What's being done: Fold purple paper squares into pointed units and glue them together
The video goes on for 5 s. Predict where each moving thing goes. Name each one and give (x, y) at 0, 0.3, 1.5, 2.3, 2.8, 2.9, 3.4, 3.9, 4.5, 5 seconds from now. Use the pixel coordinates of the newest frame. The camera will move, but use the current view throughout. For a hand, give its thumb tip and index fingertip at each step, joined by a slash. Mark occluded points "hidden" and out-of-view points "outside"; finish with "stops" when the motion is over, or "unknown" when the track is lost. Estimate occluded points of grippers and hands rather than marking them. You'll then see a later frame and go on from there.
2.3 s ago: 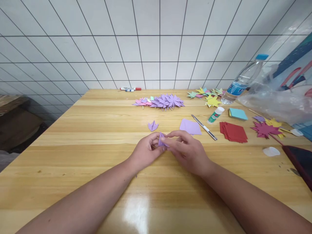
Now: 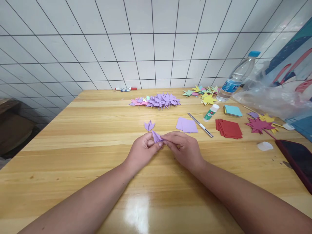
left hand: (165, 143)/(163, 140) (165, 144)/(164, 142) (165, 145)/(165, 145) (165, 146)/(166, 147) (165, 146)/(166, 147) (165, 146)/(166, 147) (166, 145)/(166, 144) (166, 144)/(165, 144) (165, 143)/(162, 144) (165, 146)/(162, 147)
right hand: (167, 141)/(160, 137) (167, 141)/(162, 140) (165, 143)/(164, 141) (165, 143)/(164, 144) (165, 143)/(163, 143) (165, 143)/(163, 143) (164, 143)/(166, 144) (164, 143)/(165, 140) (164, 144)/(165, 147) (164, 143)/(166, 145)

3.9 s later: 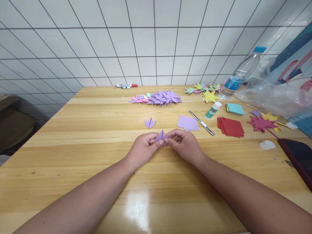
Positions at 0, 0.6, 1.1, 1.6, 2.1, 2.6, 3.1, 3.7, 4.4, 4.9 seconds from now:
folded purple paper unit: (161, 136) (161, 136) (162, 136) (163, 140) (163, 144) (161, 136) (163, 142) (165, 144) (162, 141) (162, 141)
left hand: (167, 141)/(166, 142) (166, 141)/(163, 142) (166, 144)/(163, 144) (166, 145)/(165, 145) (165, 148)/(162, 151) (163, 139)/(162, 140) (165, 146)/(164, 147) (165, 147)/(163, 150) (162, 136)/(162, 134) (162, 137)/(163, 134)
right hand: (165, 140)/(166, 138) (165, 142)/(166, 144) (165, 141)/(167, 143) (165, 144)/(169, 146) (168, 140)/(172, 145) (169, 139)/(167, 134) (168, 143)/(162, 138) (169, 141)/(165, 135) (172, 139)/(168, 132) (173, 138)/(164, 137)

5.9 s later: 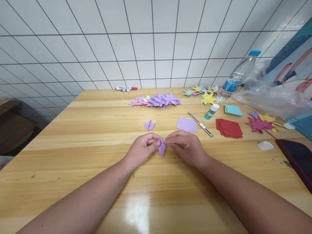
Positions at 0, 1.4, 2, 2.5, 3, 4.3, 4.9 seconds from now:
folded purple paper unit: (162, 147) (160, 149) (161, 146) (162, 148) (162, 151) (149, 124) (149, 124)
left hand: (163, 142)/(162, 142) (164, 143)/(163, 138) (164, 142)/(160, 135) (166, 147)/(163, 135) (166, 152)/(165, 130) (140, 124)/(133, 114) (139, 122)/(139, 118)
right hand: (170, 143)/(163, 144) (168, 147)/(162, 148) (166, 146)/(163, 142) (166, 147)/(165, 147) (165, 144)/(167, 148) (188, 132)/(185, 123) (187, 127)/(184, 128)

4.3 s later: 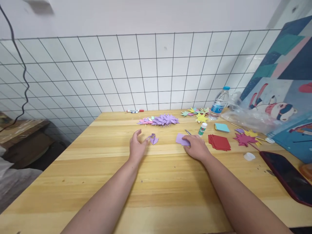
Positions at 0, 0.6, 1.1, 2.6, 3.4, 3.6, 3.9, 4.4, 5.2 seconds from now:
purple paper square: (181, 139) (183, 136) (163, 151) (170, 150) (169, 151) (170, 150) (170, 151) (170, 153) (168, 147)
left hand: (147, 138)/(142, 130) (147, 136)/(147, 134) (161, 147)/(164, 151) (168, 153)/(169, 152) (168, 153)/(168, 155) (167, 152)/(167, 160) (166, 153)/(167, 162) (167, 156)/(165, 164) (165, 150)/(165, 156)
right hand: (186, 145)/(183, 138) (185, 141)/(183, 142) (168, 155)/(164, 156) (171, 150)/(170, 146) (170, 151)/(171, 153) (170, 151)/(171, 153) (170, 151)/(171, 154) (169, 153)/(170, 156) (170, 148)/(175, 152)

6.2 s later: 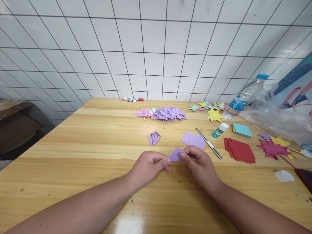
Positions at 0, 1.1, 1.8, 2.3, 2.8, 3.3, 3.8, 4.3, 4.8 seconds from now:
purple paper square: (176, 155) (176, 158) (173, 149) (174, 152) (172, 152) (177, 147) (175, 151) stops
left hand: (171, 159)/(171, 168) (168, 154)/(170, 148) (168, 154)/(170, 160) (169, 156)/(169, 161) (169, 160)/(168, 169) (172, 163)/(171, 161) (172, 163)/(169, 168) (171, 157)/(170, 164) (172, 160)/(171, 167)
right hand: (181, 152)/(182, 160) (187, 161)/(179, 164) (184, 158)/(174, 154) (176, 163)/(173, 162) (175, 158)/(175, 159) (178, 153)/(179, 155) (175, 157)/(177, 159) stops

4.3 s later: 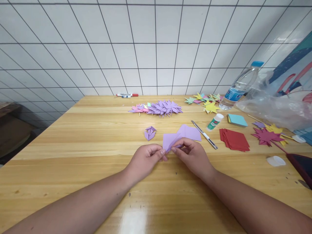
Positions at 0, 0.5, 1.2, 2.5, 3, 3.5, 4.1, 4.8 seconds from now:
left hand: (167, 151)/(166, 157) (167, 153)/(167, 160) (167, 153)/(168, 155) (166, 155)/(165, 161) (166, 154)/(167, 156) (167, 154)/(164, 163) (167, 155)/(167, 156) (161, 151)/(159, 156)
right hand: (172, 148)/(172, 148) (172, 149)/(172, 150) (170, 152)/(175, 134) (166, 155)/(165, 151) (173, 146)/(167, 154) (169, 150)/(167, 147) (174, 145)/(172, 144) (170, 154)/(170, 154)

